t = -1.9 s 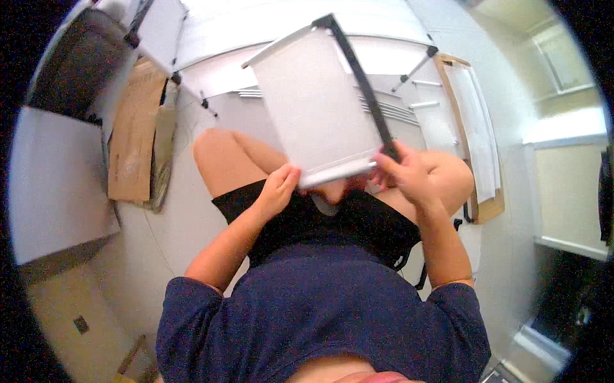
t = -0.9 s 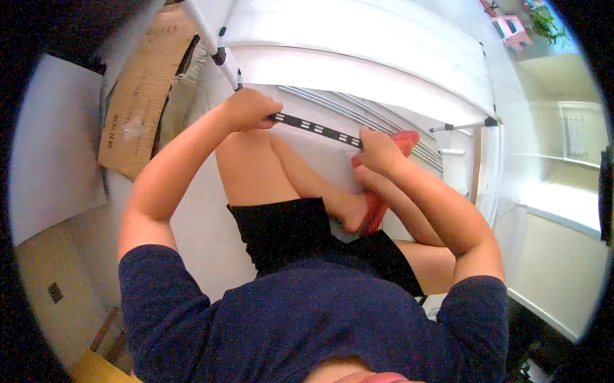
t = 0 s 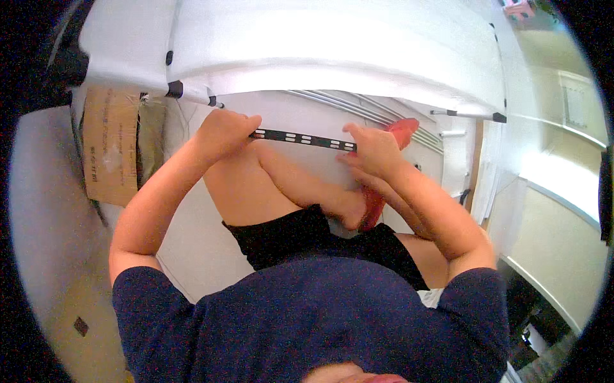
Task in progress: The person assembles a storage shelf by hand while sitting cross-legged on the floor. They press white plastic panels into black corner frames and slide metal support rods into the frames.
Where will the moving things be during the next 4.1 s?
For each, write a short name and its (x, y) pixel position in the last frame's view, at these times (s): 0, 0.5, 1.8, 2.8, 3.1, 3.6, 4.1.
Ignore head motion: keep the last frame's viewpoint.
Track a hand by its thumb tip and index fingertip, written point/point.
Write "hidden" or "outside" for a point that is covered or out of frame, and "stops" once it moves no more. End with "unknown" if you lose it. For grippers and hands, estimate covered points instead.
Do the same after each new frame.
white side panel with black frame: (303, 140) (305, 137) (295, 135) (363, 144) (391, 176) (399, 238) (402, 236)
left hand: (252, 133)/(246, 127) (258, 140)/(247, 129) (246, 129)/(239, 123) (246, 127)/(258, 109) (266, 152)/(276, 127) (263, 213)/(272, 187) (278, 202)/(293, 176)
right hand: (348, 145)/(358, 136) (421, 132)/(411, 146) (347, 148)/(353, 145) (451, 171)/(439, 158) (478, 193)/(470, 163) (483, 246)/(476, 218) (484, 236)/(461, 210)

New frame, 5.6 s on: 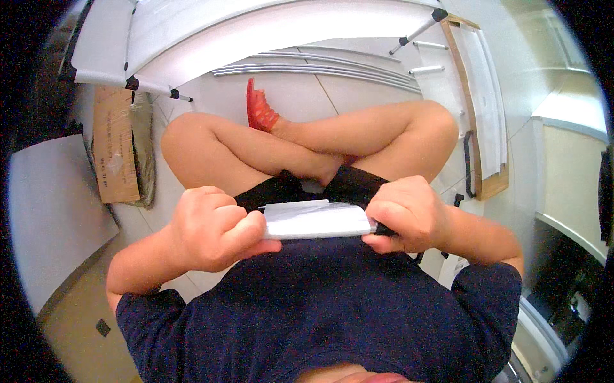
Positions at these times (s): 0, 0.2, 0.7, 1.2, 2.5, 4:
white side panel with black frame: (315, 218) (315, 215) (316, 223) (311, 199) (344, 103) (343, 164)
left hand: (273, 249)/(247, 230) (269, 245)/(237, 225) (272, 250)/(252, 229) (252, 220)/(223, 196) (272, 53)/(283, 57) (352, 121)/(343, 110)
right hand: (362, 243)/(380, 219) (399, 262)/(379, 202) (402, 231)/(365, 236) (456, 206)/(373, 139) (421, 135)/(421, 109) (421, 94)/(407, 105)

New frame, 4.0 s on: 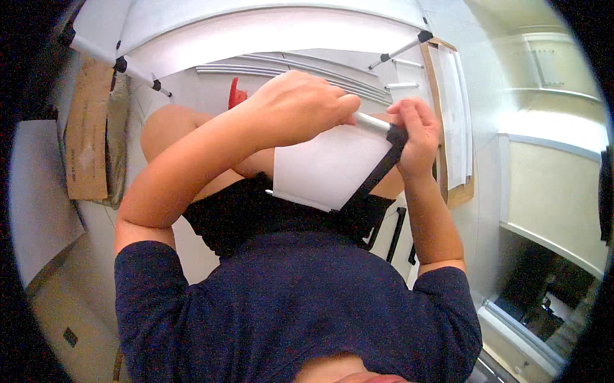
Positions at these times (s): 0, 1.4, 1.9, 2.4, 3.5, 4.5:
white side panel with black frame: (331, 163) outside outside outside outside (417, 173)
left hand: (344, 121)/(336, 110) (279, 53)/(281, 43) (280, 56)/(282, 47) (279, 57)/(281, 47) (278, 59)/(279, 52) (295, 86)/(298, 83)
right hand: (409, 102)/(394, 112) (492, 3)/outside (488, 1)/outside (487, 0)/outside (506, 1)/outside (416, 195)/(414, 194)

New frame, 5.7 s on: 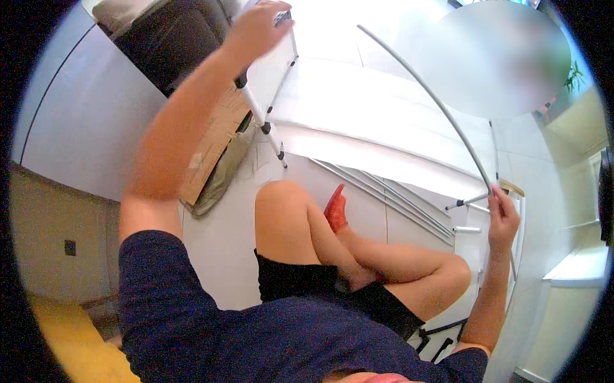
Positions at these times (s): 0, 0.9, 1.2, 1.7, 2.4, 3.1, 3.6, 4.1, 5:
long metal support rod: (439, 101) (380, 57) (374, 24) (371, 24) (356, 17) (401, 30) stops
long metal support rod: hidden hidden hidden hidden hidden hidden (369, 208) (396, 210) (401, 68)
left hand: (290, 26)/(283, 9) (272, 19)/(278, 15) (274, 21)/(280, 18) (273, 24)/(280, 20) (273, 22)/(281, 20) (273, 15)/(261, 7) (252, 43)/(251, 34) (260, 47)/(260, 42) (264, 39)/(265, 30)
right hand: (489, 196)/(489, 186) (439, 97)/(437, 88) (455, 50)/(452, 45) (445, 46)/(446, 52) (405, 24)/(415, 35) (377, 214)/(378, 205) (371, 215)/(371, 211) (386, 206)/(386, 201) (412, 74)/(409, 65)

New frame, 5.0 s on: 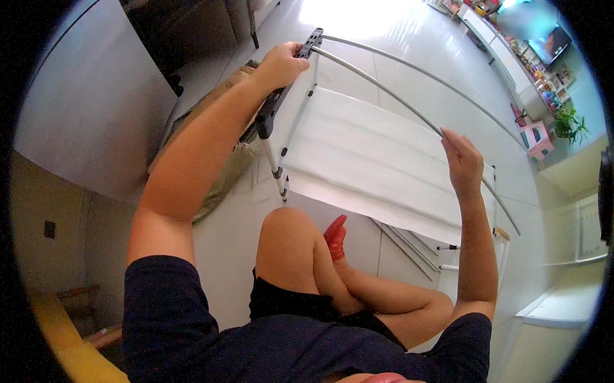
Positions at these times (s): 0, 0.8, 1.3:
long metal support rod: (436, 130) (392, 76) (431, 98)
left hand: (306, 63)/(307, 51) (303, 65)/(304, 54) (294, 54)/(286, 43)
right hand: (446, 140)/(446, 129) (445, 95)/(442, 102) (405, 238)/(404, 234)

